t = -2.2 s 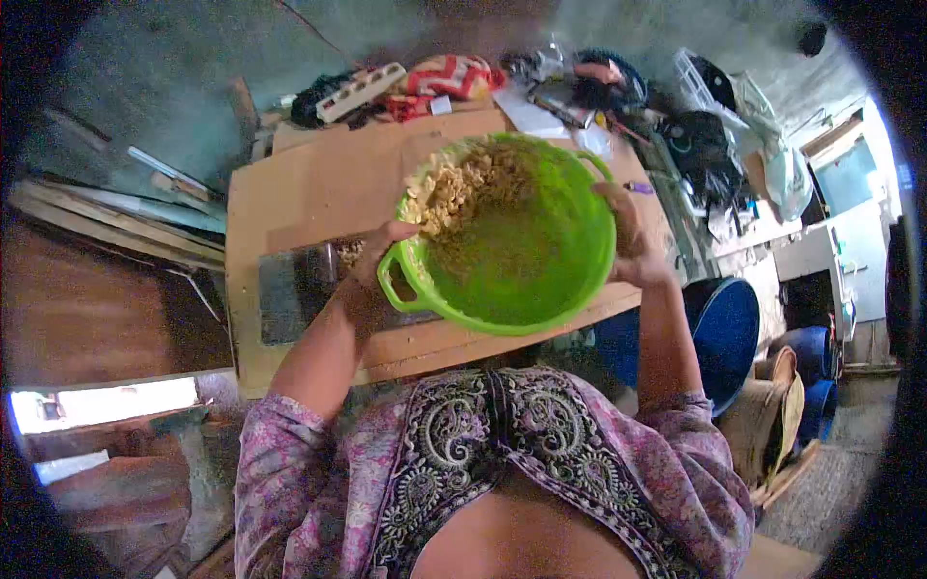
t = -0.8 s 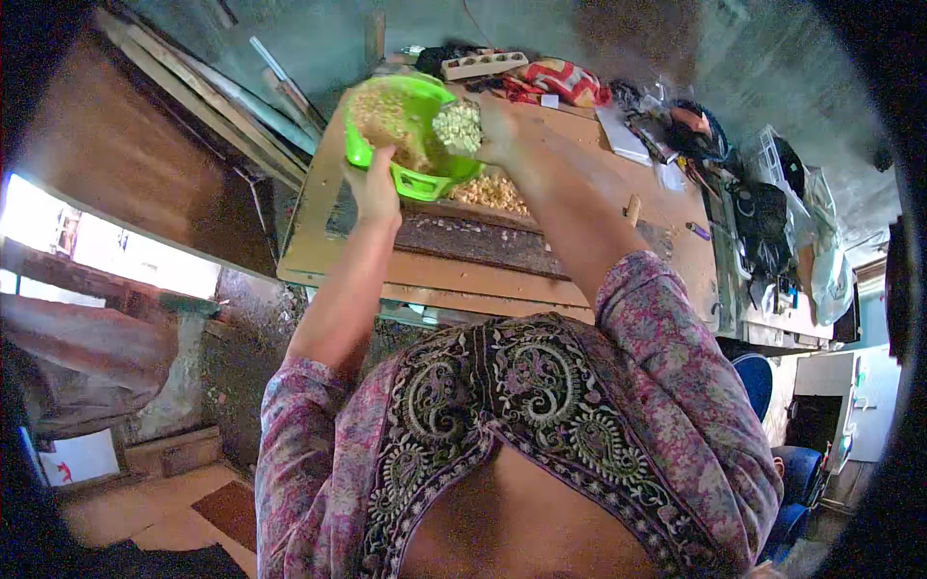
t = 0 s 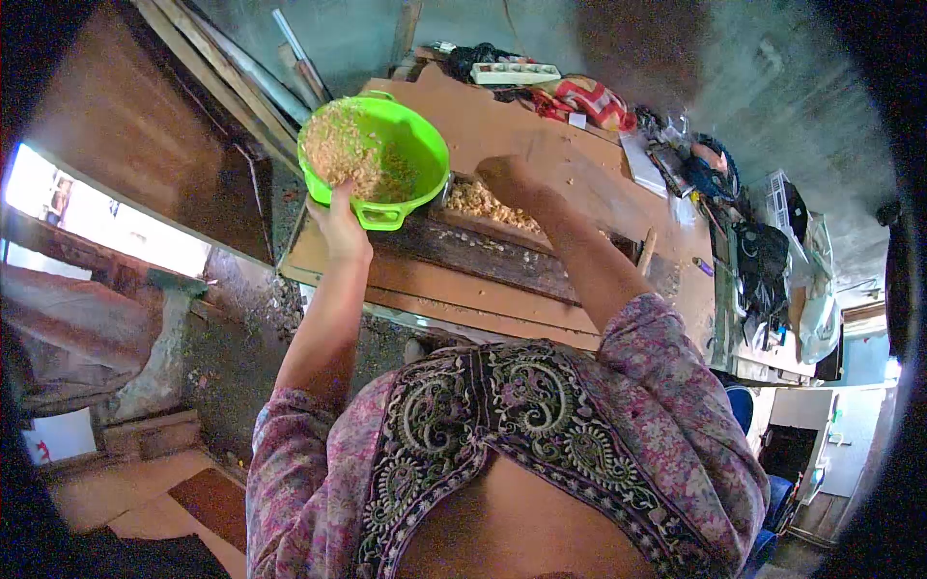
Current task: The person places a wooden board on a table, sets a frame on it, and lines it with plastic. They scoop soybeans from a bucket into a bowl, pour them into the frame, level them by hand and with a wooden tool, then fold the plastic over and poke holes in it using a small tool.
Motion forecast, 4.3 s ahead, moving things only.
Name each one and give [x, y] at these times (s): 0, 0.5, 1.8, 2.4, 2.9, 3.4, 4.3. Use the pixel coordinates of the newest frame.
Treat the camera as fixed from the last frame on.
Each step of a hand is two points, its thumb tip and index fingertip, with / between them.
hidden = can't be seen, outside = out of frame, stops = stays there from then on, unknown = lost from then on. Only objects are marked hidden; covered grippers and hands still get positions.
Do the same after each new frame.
green plastic bowl of soybeans: [374, 156] [375, 153] [400, 153] [431, 179] stops
left hand: [347, 178]/[321, 170] [347, 175]/[325, 165] [366, 174]/[354, 161] [391, 201]/[384, 188] [391, 201]/[382, 188] [396, 199]/[392, 186] [393, 203]/[381, 187]
right hand: [484, 180]/[481, 175] [470, 184]/[469, 181] [539, 205]/[527, 194] [504, 209]/[501, 195] [558, 230]/[555, 216] [540, 239]/[536, 226] [592, 249]/[590, 233]

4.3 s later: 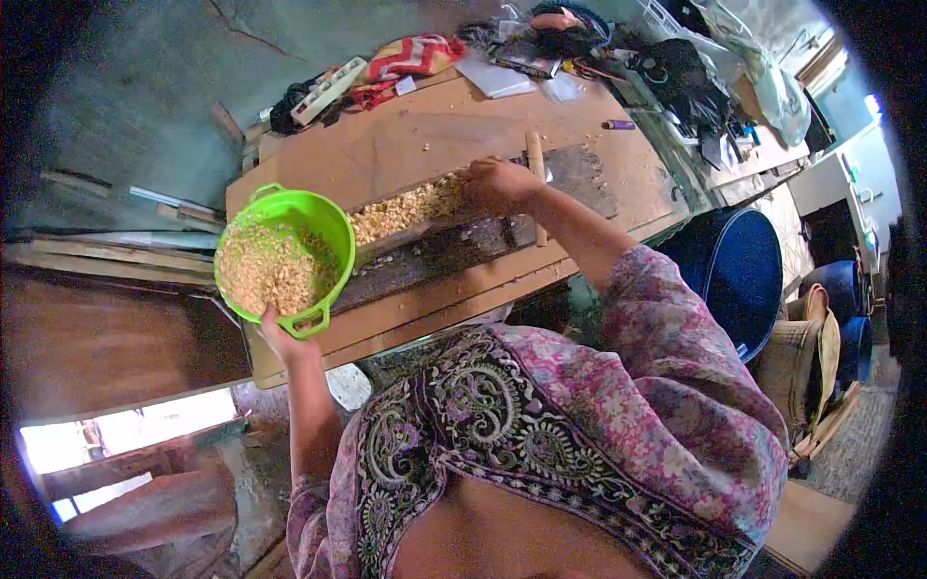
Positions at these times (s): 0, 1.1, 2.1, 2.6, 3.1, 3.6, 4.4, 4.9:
green plastic bowl of soybeans: [284, 259] [284, 259] [387, 229] [369, 191] [387, 181] [408, 201] [407, 225] [407, 225]
left hand: [268, 301]/[263, 288] [268, 301]/[261, 289] [341, 266]/[338, 242] [329, 241]/[336, 222] [370, 221]/[320, 186] [376, 234]/[364, 220] [370, 259]/[357, 239] [363, 259]/[355, 241]
right hand: [477, 197]/[465, 184] [478, 174]/[469, 171] [536, 180]/[536, 166] [460, 132]/[451, 113] [381, 206]/[369, 223] [436, 140]/[416, 149] [502, 140]/[499, 142] [494, 107]/[484, 112]

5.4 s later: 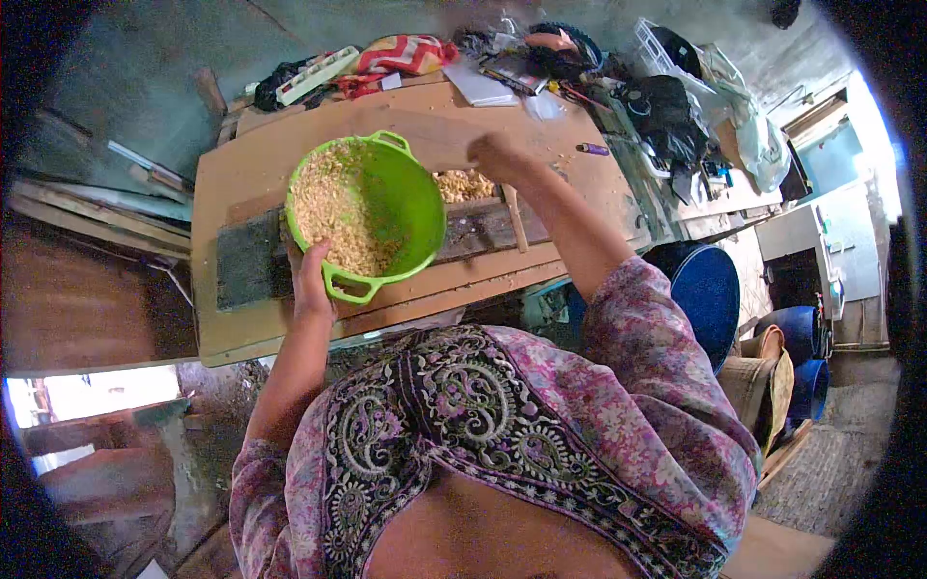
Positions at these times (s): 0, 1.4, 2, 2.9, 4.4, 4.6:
green plastic bowl of soybeans: [366, 211] [365, 212] [365, 211] [296, 117] stops
flat wooden leveling stick: [513, 208] [513, 208] [513, 208] [509, 193] [372, 232] [321, 248]
left hand: [316, 237]/[319, 221] [319, 238]/[318, 223] [317, 238]/[322, 223] [274, 118]/[284, 120] [245, 226]/[229, 216] [244, 222]/[231, 213]
right hand: [477, 160]/[478, 159] [486, 186]/[485, 185] [471, 194]/[468, 188] [517, 205]/[525, 206] [381, 249]/[381, 246] [335, 263]/[339, 259]

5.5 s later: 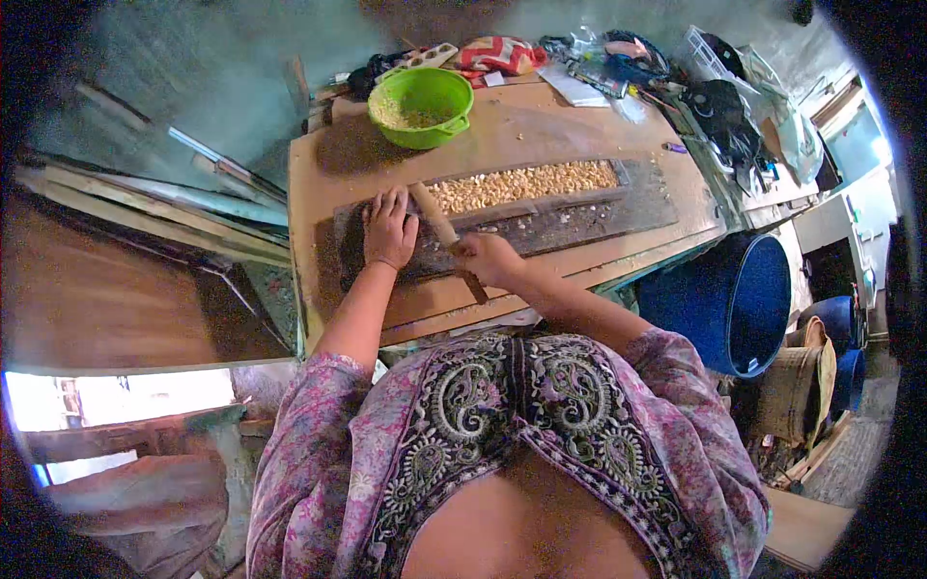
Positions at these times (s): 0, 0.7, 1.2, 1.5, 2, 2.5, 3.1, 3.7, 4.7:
flat wooden leveling stick: [445, 234] [607, 178] [652, 179] stops
clear plastic sheet: [517, 158] [517, 158] [517, 158] [517, 158] [517, 158] [517, 158] [515, 163] [506, 170] [501, 188]
left hand: [414, 213]/[404, 185] [446, 201]/[413, 178] [471, 202]/[432, 181] [472, 205]/[437, 181] [473, 207]/[442, 180] [480, 208]/[452, 177] [443, 213]/[443, 202] [431, 192]/[425, 191] [423, 193]/[423, 189]
right hand: [455, 253]/[459, 251] [608, 200]/[608, 199] [644, 177]/[644, 166] [601, 185]/[600, 162] [618, 193]/[603, 157] [607, 194]/[594, 159] [618, 191]/[609, 172] [605, 167]/[606, 160] [611, 169]/[608, 163]

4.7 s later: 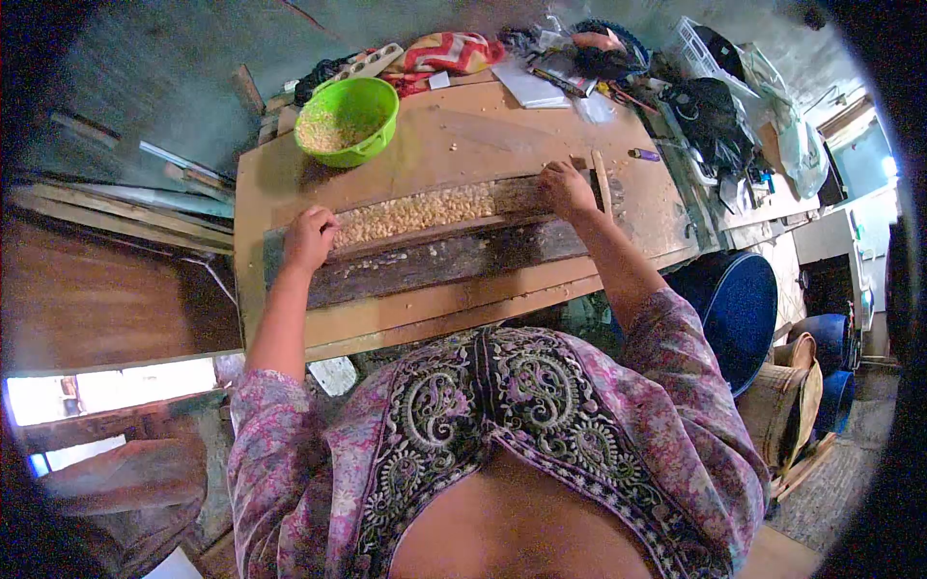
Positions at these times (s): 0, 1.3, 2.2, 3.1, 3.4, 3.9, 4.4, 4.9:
small thin poking tool: hidden hidden [688, 230] [468, 199] [458, 204] [425, 212] [389, 219] [358, 226]
left hand: [333, 223]/[333, 219] [366, 224]/[368, 207] [439, 216]/[439, 181] [434, 235]/[435, 194] [414, 246]/[412, 205] [373, 260]/[365, 218] [353, 267]/[336, 231] [351, 264]/[336, 230]
right hand: [545, 187]/[543, 180] [543, 193]/[545, 188] [685, 225]/[693, 229] [478, 198]/[486, 197] [466, 202]/[473, 199] [433, 211]/[438, 209] [391, 218]/[404, 214] [365, 227]/[375, 221]

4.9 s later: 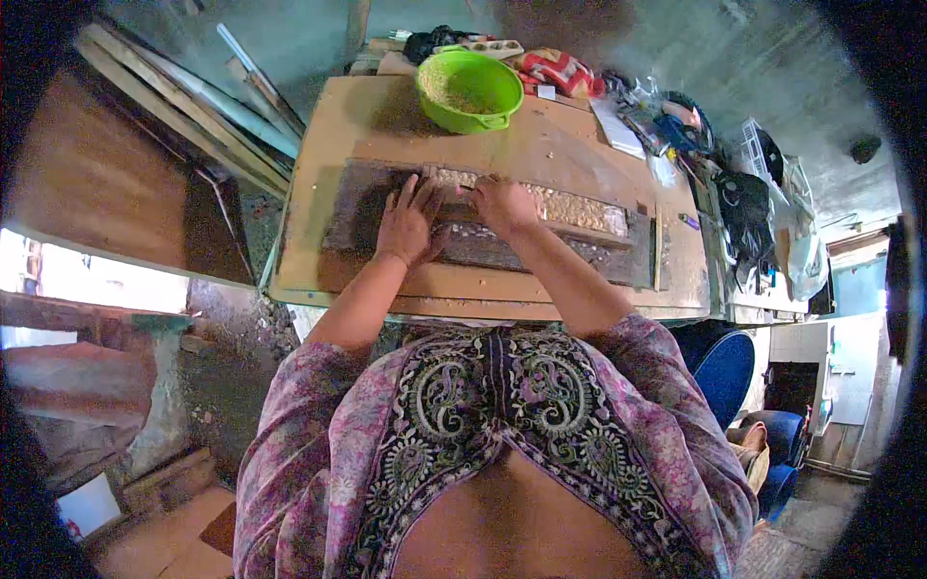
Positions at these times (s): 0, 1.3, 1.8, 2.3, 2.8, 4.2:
small thin poking tool: [468, 188] [642, 231] [633, 230] [650, 231] [622, 224] [708, 249]
left hand: [439, 222]/[440, 184] [585, 235]/[597, 200] [591, 245]/[610, 214] [605, 250]/[616, 220] [568, 227]/[578, 191] [563, 237]/[577, 199]
right hand: [477, 191]/[484, 190] [647, 234]/[649, 236] [639, 232]/[640, 235] [655, 237]/[655, 237] [631, 228]/[631, 230] [707, 249]/[705, 252]

